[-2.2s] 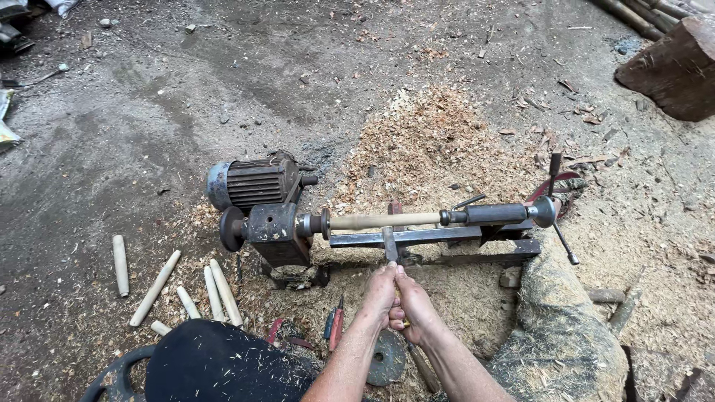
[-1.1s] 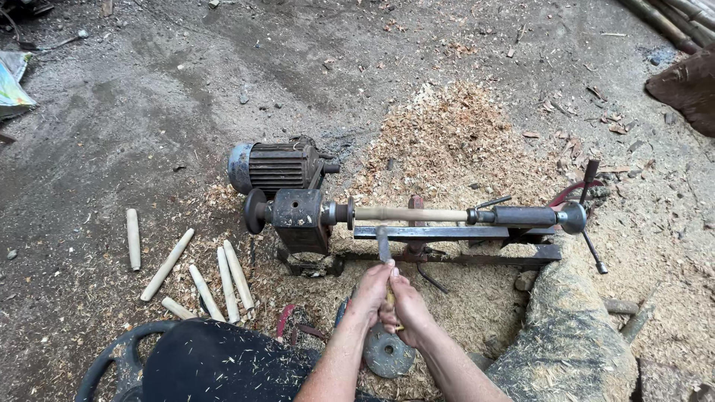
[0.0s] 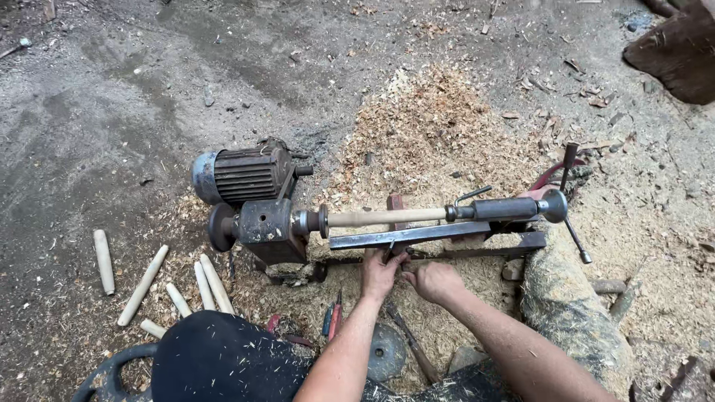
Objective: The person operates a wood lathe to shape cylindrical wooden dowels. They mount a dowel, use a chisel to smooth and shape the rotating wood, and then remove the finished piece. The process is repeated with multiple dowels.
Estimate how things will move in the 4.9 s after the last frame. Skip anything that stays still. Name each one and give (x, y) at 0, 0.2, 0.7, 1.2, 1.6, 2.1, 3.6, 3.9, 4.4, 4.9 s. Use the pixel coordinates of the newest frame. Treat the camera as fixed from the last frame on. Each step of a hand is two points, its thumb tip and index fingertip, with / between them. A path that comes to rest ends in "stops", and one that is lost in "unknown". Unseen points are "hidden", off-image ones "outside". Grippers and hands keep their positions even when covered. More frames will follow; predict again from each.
yellow-handled flat chisel: hidden hidden hidden hidden (379, 296) (373, 287) (388, 247) (391, 252) (399, 270) (366, 284)
bent metal locking lever: (409, 271) (408, 269) (407, 269) (411, 266) (416, 285) (416, 285) (404, 257) (407, 262) (411, 272) (417, 287)
left hand: (404, 254)/(397, 251) (406, 255)/(400, 255) (402, 251)/(398, 248) (403, 245)/(385, 236) (381, 265)/(392, 273) (365, 260)/(378, 275) (400, 252)/(396, 249) (399, 252)/(400, 248) (397, 270)/(386, 264) (356, 265)/(368, 273)
right hand: (403, 273)/(425, 282) (403, 274)/(426, 282) (410, 272)/(412, 272) (417, 275)/(429, 257) (402, 262)/(392, 282) (376, 275)/(366, 289) (401, 269)/(418, 282) (399, 266)/(415, 273) (399, 270)/(408, 267) (366, 275)/(358, 295)

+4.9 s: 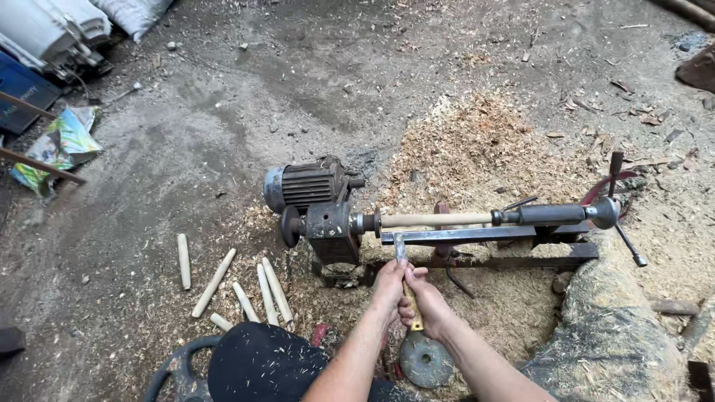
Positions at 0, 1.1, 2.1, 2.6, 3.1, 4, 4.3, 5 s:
yellow-handled flat chisel: (408, 283) (384, 279) (398, 281) (400, 279) (401, 277) (407, 282) (405, 276) (413, 277)
left hand: (398, 265)/(409, 274) (383, 260)/(394, 273) (395, 258)/(406, 272) (397, 257)/(408, 271) (399, 256)/(409, 270) (404, 256)/(414, 268) (401, 255)/(411, 268) (412, 256)/(420, 268)
right hand: (408, 273)/(400, 291) (389, 268)/(377, 282) (404, 267)/(390, 279) (406, 269)/(392, 280) (408, 266)/(392, 280) (413, 267)/(397, 279) (411, 266)/(394, 280) (421, 265)/(402, 274)

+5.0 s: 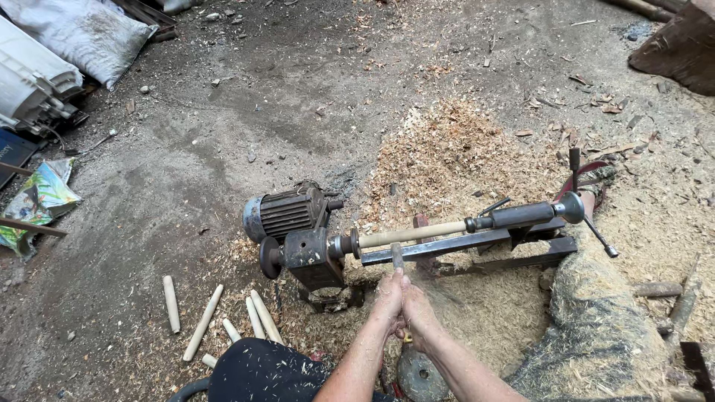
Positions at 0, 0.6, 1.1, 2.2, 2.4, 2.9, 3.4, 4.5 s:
yellow-handled flat chisel: (401, 291) (425, 289) (454, 284) (487, 279) (488, 278) (486, 279) (479, 280) (434, 287)
left hand: (398, 270)/(408, 281) (419, 269)/(429, 277) (448, 263)/(459, 279) (472, 255)/(483, 266) (476, 256)/(487, 267) (473, 259)/(482, 268) (468, 258)/(477, 269) (427, 266)/(439, 279)
right hand: (406, 279)/(389, 289) (428, 283)/(416, 293) (462, 274)/(449, 289) (487, 266)/(475, 270) (491, 267)/(479, 273) (488, 267)/(477, 275) (481, 267)/(469, 279) (437, 278)/(428, 290)

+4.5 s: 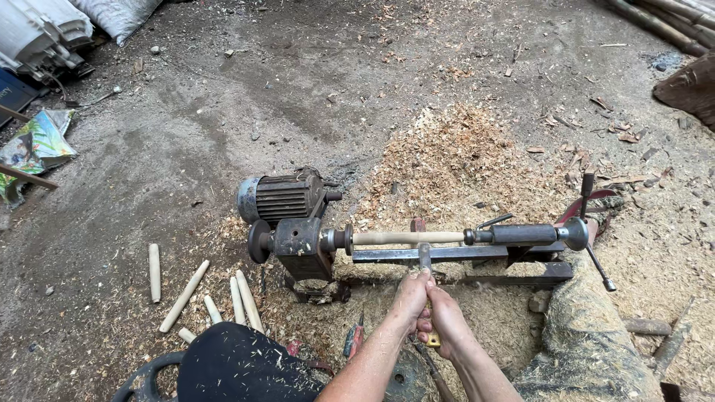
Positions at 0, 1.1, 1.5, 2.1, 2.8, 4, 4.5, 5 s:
yellow-handled flat chisel: (428, 294) (394, 298) (385, 298) (365, 296) (360, 296) (421, 303) (463, 364) (466, 365)
dark-handled narrow chisel: (395, 334) (395, 334) (395, 334) (395, 334) (395, 334) (395, 334) (395, 334) (411, 354)
left hand: (423, 271)/(434, 286) (391, 271)/(399, 287) (382, 272)/(393, 286) (365, 273)/(373, 289) (363, 271)/(370, 284) (422, 273)/(429, 293) (368, 348)/(359, 346) (405, 348)/(395, 343)
right hand: (432, 285)/(421, 297) (397, 290)/(386, 300) (388, 288)/(378, 301) (368, 285)/(358, 299) (366, 285)/(354, 294) (426, 291)/(413, 301) (458, 365)/(466, 374) (431, 375)/(432, 358)

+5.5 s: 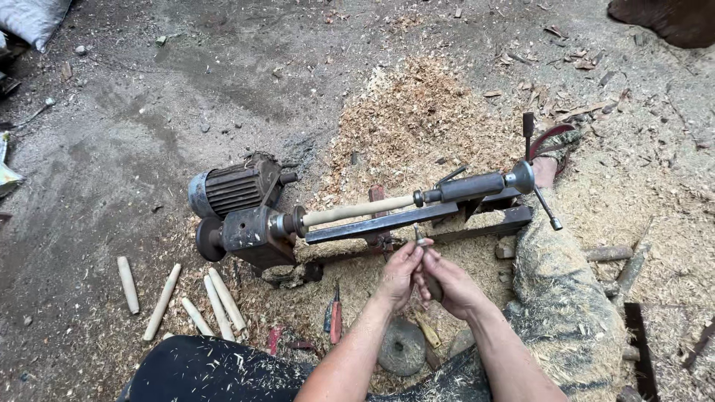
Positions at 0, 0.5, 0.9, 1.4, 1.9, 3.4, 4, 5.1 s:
dark-handled narrow chisel: (429, 274) (424, 242) (423, 239) (422, 238) (421, 236) (423, 235) (420, 237) (336, 319)
left hand: (417, 249)/(431, 242) (413, 217)/(433, 227) (414, 215)/(431, 225) (413, 215)/(427, 226) (413, 215)/(428, 223) (415, 216)/(432, 225) (412, 218)/(431, 225) (336, 315)/(341, 332)
right hand: (429, 259)/(420, 273) (426, 225)/(421, 234) (424, 221)/(420, 235) (424, 221)/(419, 231) (424, 221)/(419, 233) (426, 220)/(420, 235) (424, 220)/(420, 239) (394, 312)/(401, 309)

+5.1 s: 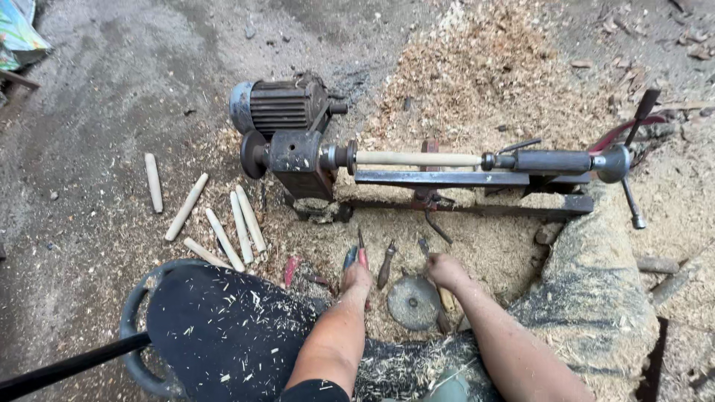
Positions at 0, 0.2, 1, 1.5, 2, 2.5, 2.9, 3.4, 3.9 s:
yellow-handled flat chisel: (437, 277) (437, 277) (437, 277) (437, 277) (437, 277) (437, 277) (442, 266) (429, 253) (374, 217)
red-handled pointed chisel: (362, 256) (400, 253) (378, 202) (374, 200) (377, 197) (390, 225) (362, 275) (380, 252) hidden
left hand: (363, 253)/(365, 271) (402, 262)/(407, 265) (366, 183)/(377, 193) (364, 181)/(377, 192) (366, 181)/(383, 187) (376, 204)/(392, 210) (367, 245)/(363, 245) (379, 239)/(379, 256) (361, 189)/(378, 198)
right hand: (424, 263)/(430, 262) (409, 247)/(415, 246) (376, 182)/(378, 204) (376, 181)/(375, 201) (378, 179)/(379, 200) (389, 215)/(388, 231) (436, 266)/(445, 260) (417, 253)/(424, 251) (368, 196)/(360, 208)

